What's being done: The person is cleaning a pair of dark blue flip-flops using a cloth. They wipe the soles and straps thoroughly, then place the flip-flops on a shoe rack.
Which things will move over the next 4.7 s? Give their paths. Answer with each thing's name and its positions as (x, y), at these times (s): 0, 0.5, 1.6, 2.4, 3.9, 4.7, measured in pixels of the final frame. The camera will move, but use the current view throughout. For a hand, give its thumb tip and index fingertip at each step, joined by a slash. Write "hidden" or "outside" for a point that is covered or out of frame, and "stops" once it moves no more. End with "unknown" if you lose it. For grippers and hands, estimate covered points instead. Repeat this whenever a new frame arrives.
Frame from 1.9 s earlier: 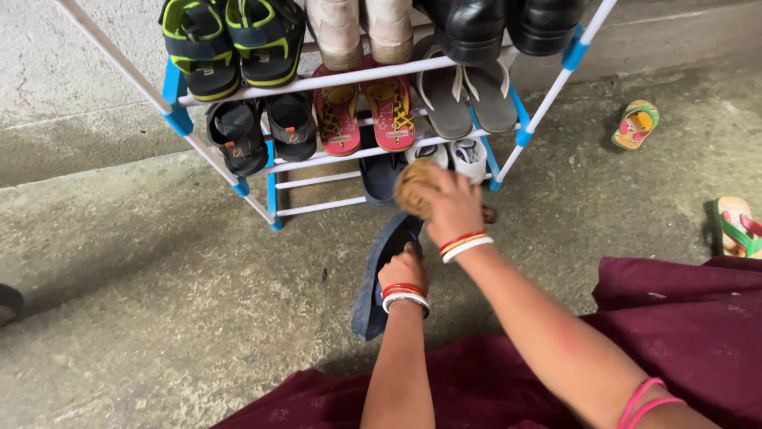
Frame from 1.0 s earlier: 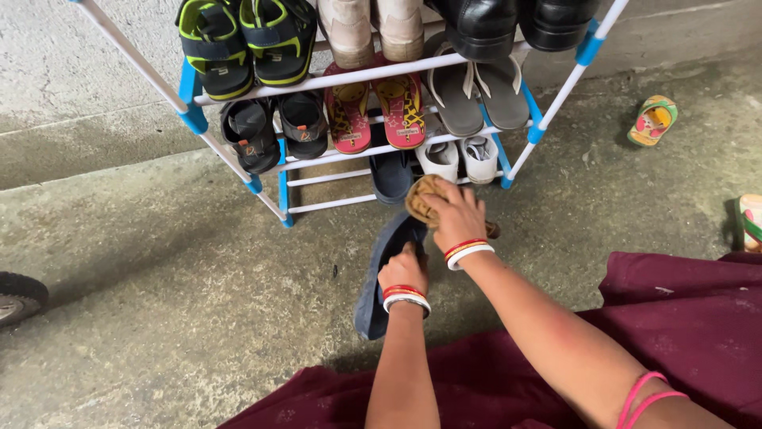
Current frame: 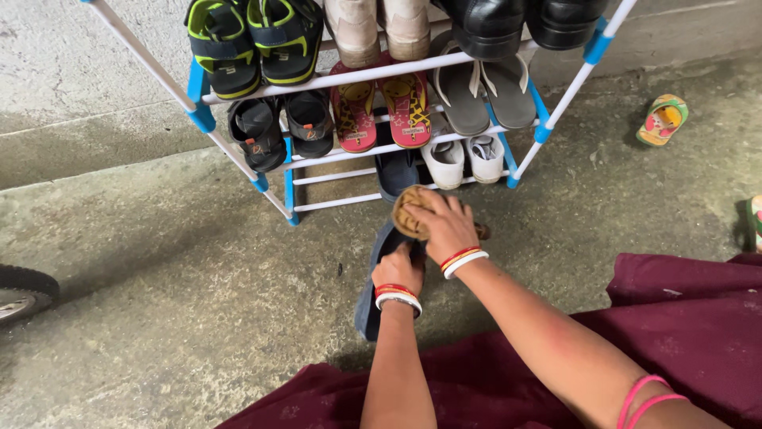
dark blue flip-flop: (381, 276) (375, 246) (356, 256) (348, 255) (373, 282) (379, 280)
tan cloth: (416, 212) (387, 225) (375, 248) (377, 277) (396, 325) (393, 321)
left hand: (417, 253)/(408, 247) (355, 225)/(364, 226) (338, 227)/(359, 231) (339, 229)/(355, 236) (365, 289)/(348, 262) (374, 285)/(354, 258)
right hand: (432, 234)/(406, 207) (410, 249)/(383, 221) (394, 271)/(371, 242) (395, 294)/(367, 269) (401, 319)/(392, 304) (400, 330)/(389, 313)

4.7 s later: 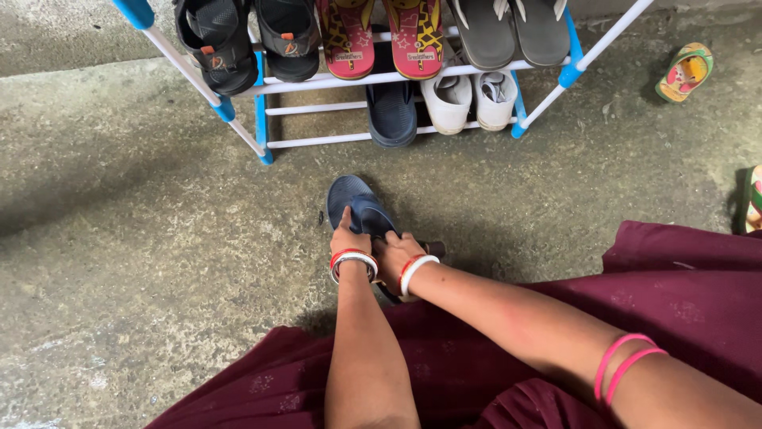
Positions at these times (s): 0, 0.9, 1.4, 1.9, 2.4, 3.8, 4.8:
tan cloth: (387, 276) (405, 233) (393, 219) (391, 205) (387, 241) (375, 236) (427, 261)
left hand: (367, 237)/(346, 206) (370, 233)/(348, 208) (362, 237)/(348, 206) (366, 235)/(345, 208) (356, 228)/(346, 214) (344, 218)/(346, 218) (366, 236)/(343, 218)
right hand: (394, 286)/(382, 268) (416, 244)/(397, 231) (409, 238)/(383, 218) (410, 228)/(384, 207) (398, 250)/(376, 235) (389, 254)/(362, 236) (421, 257)/(402, 254)

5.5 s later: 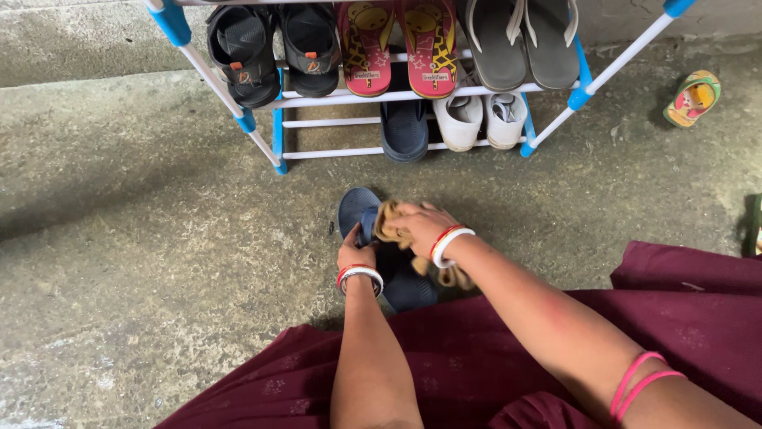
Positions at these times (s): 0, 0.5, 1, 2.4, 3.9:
dark blue flip-flop: (383, 250) (385, 249) (384, 257) (357, 219) (369, 201)
tan cloth: (399, 229) (406, 236) (419, 247) (409, 227) (392, 307)
left hand: (378, 245)/(356, 226) (376, 236)/(356, 223) (362, 210)/(361, 220) (348, 194)/(355, 198) (374, 176)/(363, 177)
right hand: (419, 248)/(391, 233) (428, 249)/(397, 236) (426, 247)/(398, 230) (414, 241)/(398, 208) (398, 352)/(376, 326)

